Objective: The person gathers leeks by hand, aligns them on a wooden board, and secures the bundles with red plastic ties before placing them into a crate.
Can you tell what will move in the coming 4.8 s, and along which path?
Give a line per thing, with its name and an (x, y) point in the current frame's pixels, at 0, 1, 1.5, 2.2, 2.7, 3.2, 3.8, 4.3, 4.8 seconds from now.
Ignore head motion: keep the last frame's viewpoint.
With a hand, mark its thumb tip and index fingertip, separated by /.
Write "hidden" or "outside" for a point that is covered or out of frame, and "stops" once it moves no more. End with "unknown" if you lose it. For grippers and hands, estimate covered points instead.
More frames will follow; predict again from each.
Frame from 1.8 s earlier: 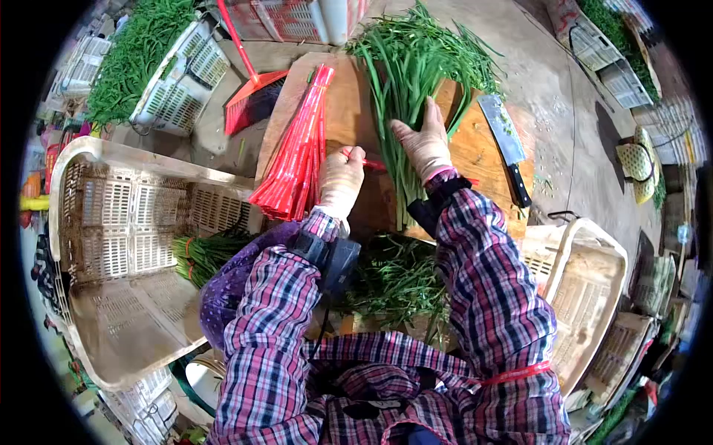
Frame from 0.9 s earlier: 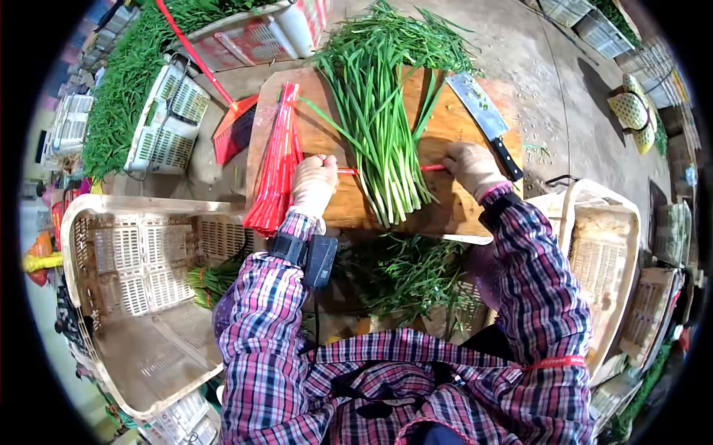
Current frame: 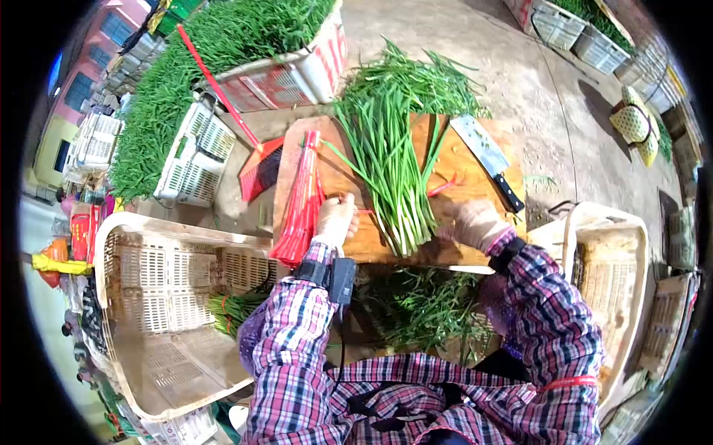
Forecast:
bunch of trimmed leeks: (392, 172) (392, 172) (392, 172) (392, 172) (392, 172) (393, 178) (410, 174) stops
single red plastic tie: (401, 202) (413, 204) (406, 211) (408, 209) (394, 208) (393, 195) (407, 183) (398, 205) (398, 205)
long loose leek leaf: hidden (407, 309) (407, 309) (407, 309) (407, 309) (407, 309) (407, 309) (407, 309) (395, 289)
left hand: (350, 190)/(353, 207) (377, 240)/(374, 254) (352, 259)/(356, 260) (357, 236)/(374, 253) (342, 203)/(351, 219) (359, 174)/(368, 181) (383, 170)/(384, 181) (350, 185)/(359, 193) (351, 185)/(361, 195)
right hand: (441, 226)/(448, 214) (440, 252)/(442, 249) (420, 262)/(444, 261) (441, 253)/(449, 249) (443, 170)/(442, 170) (424, 180)/(425, 182) (429, 183)/(426, 183) (444, 210)/(439, 222) (410, 268)/(404, 263)

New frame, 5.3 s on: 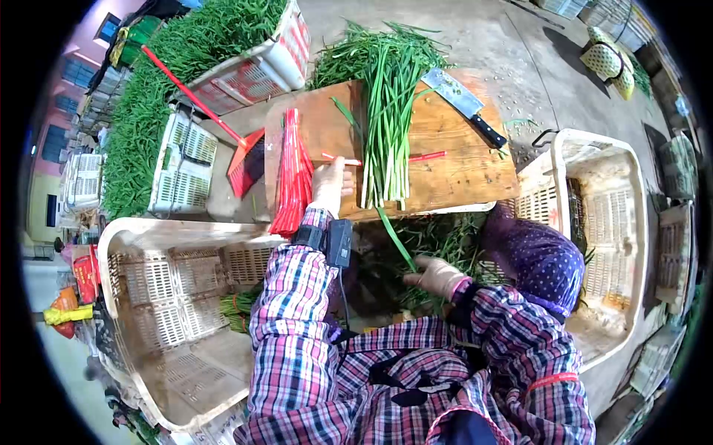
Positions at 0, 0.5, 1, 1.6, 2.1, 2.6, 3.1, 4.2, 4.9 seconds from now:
bunch of trimmed leeks: (388, 122) (388, 122) (389, 124) (387, 121) (394, 106) stops
single red plastic tie: (384, 161) (399, 150) stops
large bunch of untrimmed leeks: hidden hidden hidden (573, 256) (573, 256) (573, 256) (556, 262) (554, 256) (556, 254)
left hand: (342, 154)/(345, 163) (313, 149)/(315, 142) (399, 160)/(407, 151) (392, 159)/(400, 147) (504, 98)/(491, 122) (642, 185)/(642, 201) (614, 186)/(617, 199) (610, 186)/(611, 199) (608, 186)/(611, 198)
right hand: (407, 275)/(416, 260) (412, 224)/(414, 213) (403, 212)/(407, 206) (400, 259)/(400, 257) (580, 286)/(571, 275) (555, 317)/(559, 323) (523, 319)/(521, 324) (535, 289)/(538, 289) (525, 292)/(537, 282)

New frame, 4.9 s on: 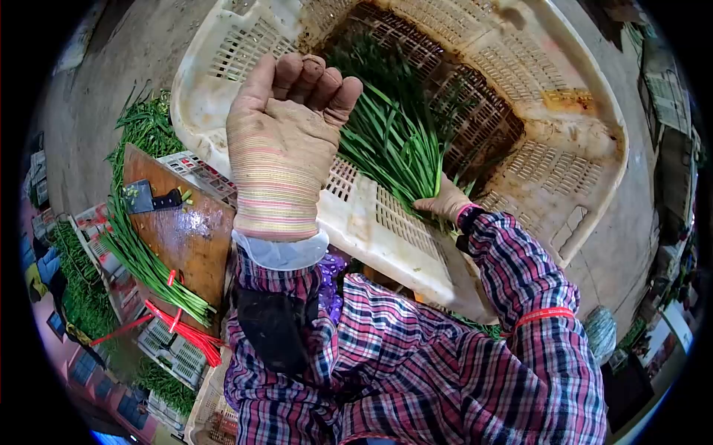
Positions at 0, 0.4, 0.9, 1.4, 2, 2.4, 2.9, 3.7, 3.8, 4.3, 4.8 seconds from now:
large bunch of untrimmed leeks: (396, 145) (397, 142) (410, 151) (412, 155) (402, 122) (381, 146) (367, 149) (361, 217) (370, 205) (353, 350) (108, 382)
left hand: (261, 59)/(290, 65) (271, 57)/(297, 62) (319, 81)/(339, 80) (342, 83)/(352, 89) (449, 153)/(433, 156) (403, 158)/(421, 161) (363, 149)/(384, 145) (352, 297)/(405, 247) (357, 314)/(405, 278) (389, 344)/(410, 335) outside
right hand: (415, 202)/(431, 162) (420, 200)/(434, 164) (438, 185)/(435, 180) (422, 202)/(429, 169) (449, 203)/(460, 155) (438, 284)/(446, 197) (492, 277)/(486, 264) (494, 201)/(402, 200) (476, 186)/(417, 167) (544, 201)/(430, 149) unknown

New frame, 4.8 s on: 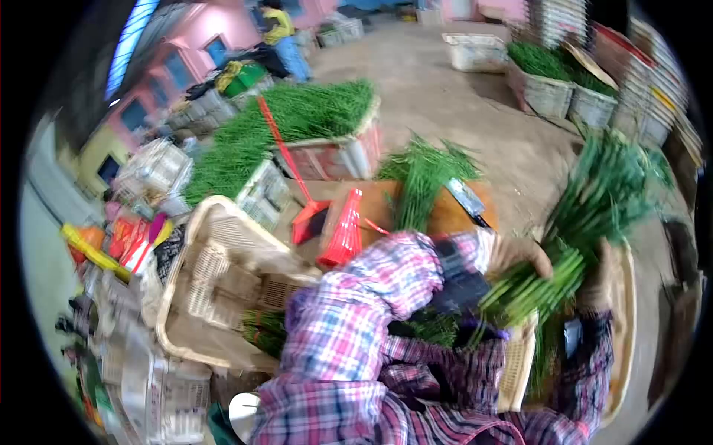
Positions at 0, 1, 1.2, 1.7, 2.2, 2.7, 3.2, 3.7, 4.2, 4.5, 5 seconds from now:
large bunch of untrimmed leeks: (574, 239) (466, 175) (472, 168) (456, 171) (403, 225) (318, 258) (283, 243) (300, 250) (300, 238) (303, 239) (301, 219)
left hand: (544, 274)/(549, 280) (450, 203)/(443, 178) (460, 194)/(447, 170) (460, 193)/(453, 174) (411, 248)/(424, 236) (275, 194)/(295, 197) (220, 200)/(237, 193) (239, 216)/(256, 211) (234, 213)/(251, 208) (238, 213)/(250, 201) (230, 187)/(247, 179)
right hand: (603, 235)/(585, 223) (457, 198)/(463, 184) (459, 194)/(462, 186) (455, 209)/(454, 188) (396, 262)/(383, 235) (406, 308)/(407, 311) (417, 310)/(416, 286) (393, 278)/(389, 284) (386, 288)/(380, 280) (379, 256)/(365, 261) (430, 338)/(436, 323)

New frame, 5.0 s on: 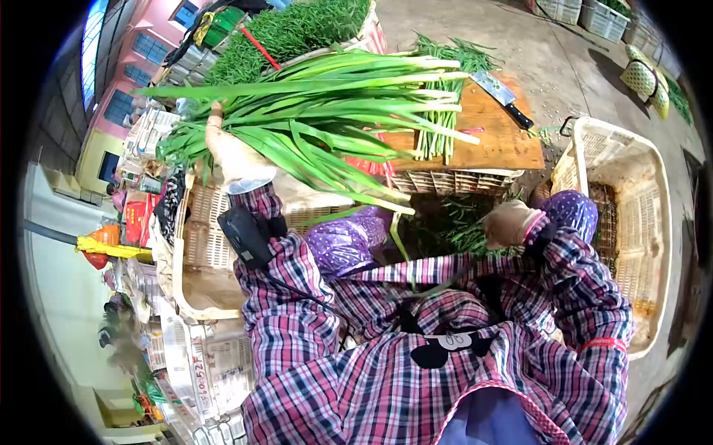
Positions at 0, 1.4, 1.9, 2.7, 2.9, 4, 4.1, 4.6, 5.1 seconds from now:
large bunch of untrimmed leeks: (312, 117) (332, 122) (333, 143) (320, 145) (319, 144) (328, 149) (331, 150) (319, 159) (329, 163)
left hand: (216, 100)/(236, 87) (228, 117)/(250, 97) (231, 102)/(255, 90) (233, 103)/(251, 93) (239, 100)/(255, 93) (260, 108)/(281, 98) (251, 113)/(273, 103) (225, 125)/(232, 130) (249, 109)/(253, 122)
right hand: (483, 246)/(486, 228) (436, 132)/(435, 111) (460, 166)/(442, 154) (434, 171)/(432, 157) (424, 183)/(430, 178) (434, 206)/(436, 211) (438, 233)/(437, 236) (452, 143)/(450, 129) (447, 151)/(443, 154)

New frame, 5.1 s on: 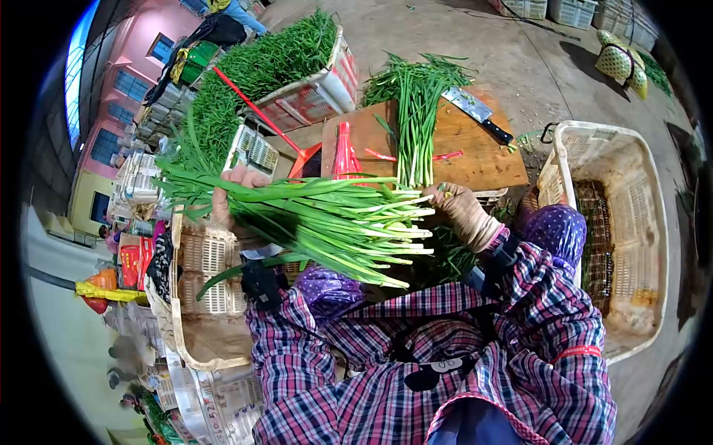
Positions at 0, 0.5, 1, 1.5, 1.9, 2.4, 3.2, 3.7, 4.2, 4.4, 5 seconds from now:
large bunch of untrimmed leeks: (306, 220) (316, 220) (315, 222) (313, 219) (319, 214) (315, 213) (295, 225) (285, 227) (292, 226) (292, 230) (303, 226)
left hand: (220, 176)/(227, 188) (233, 185)/(240, 194) (220, 186)/(226, 197) (222, 185)/(227, 194) (229, 178)/(237, 185) (221, 186)/(230, 184) (198, 195)/(204, 198) (185, 201)/(192, 206) (193, 193)/(201, 201) (195, 197)/(205, 203) (203, 186)/(212, 195)
right hand: (424, 190)/(421, 191) (438, 170)/(429, 168) (473, 172)/(463, 168) (417, 213)/(408, 209) (412, 209)/(394, 198) (428, 210)/(412, 222) (456, 210)/(452, 197) (458, 230)/(455, 229) (428, 223)/(418, 210) (433, 250)/(408, 229) (413, 259)/(413, 250)

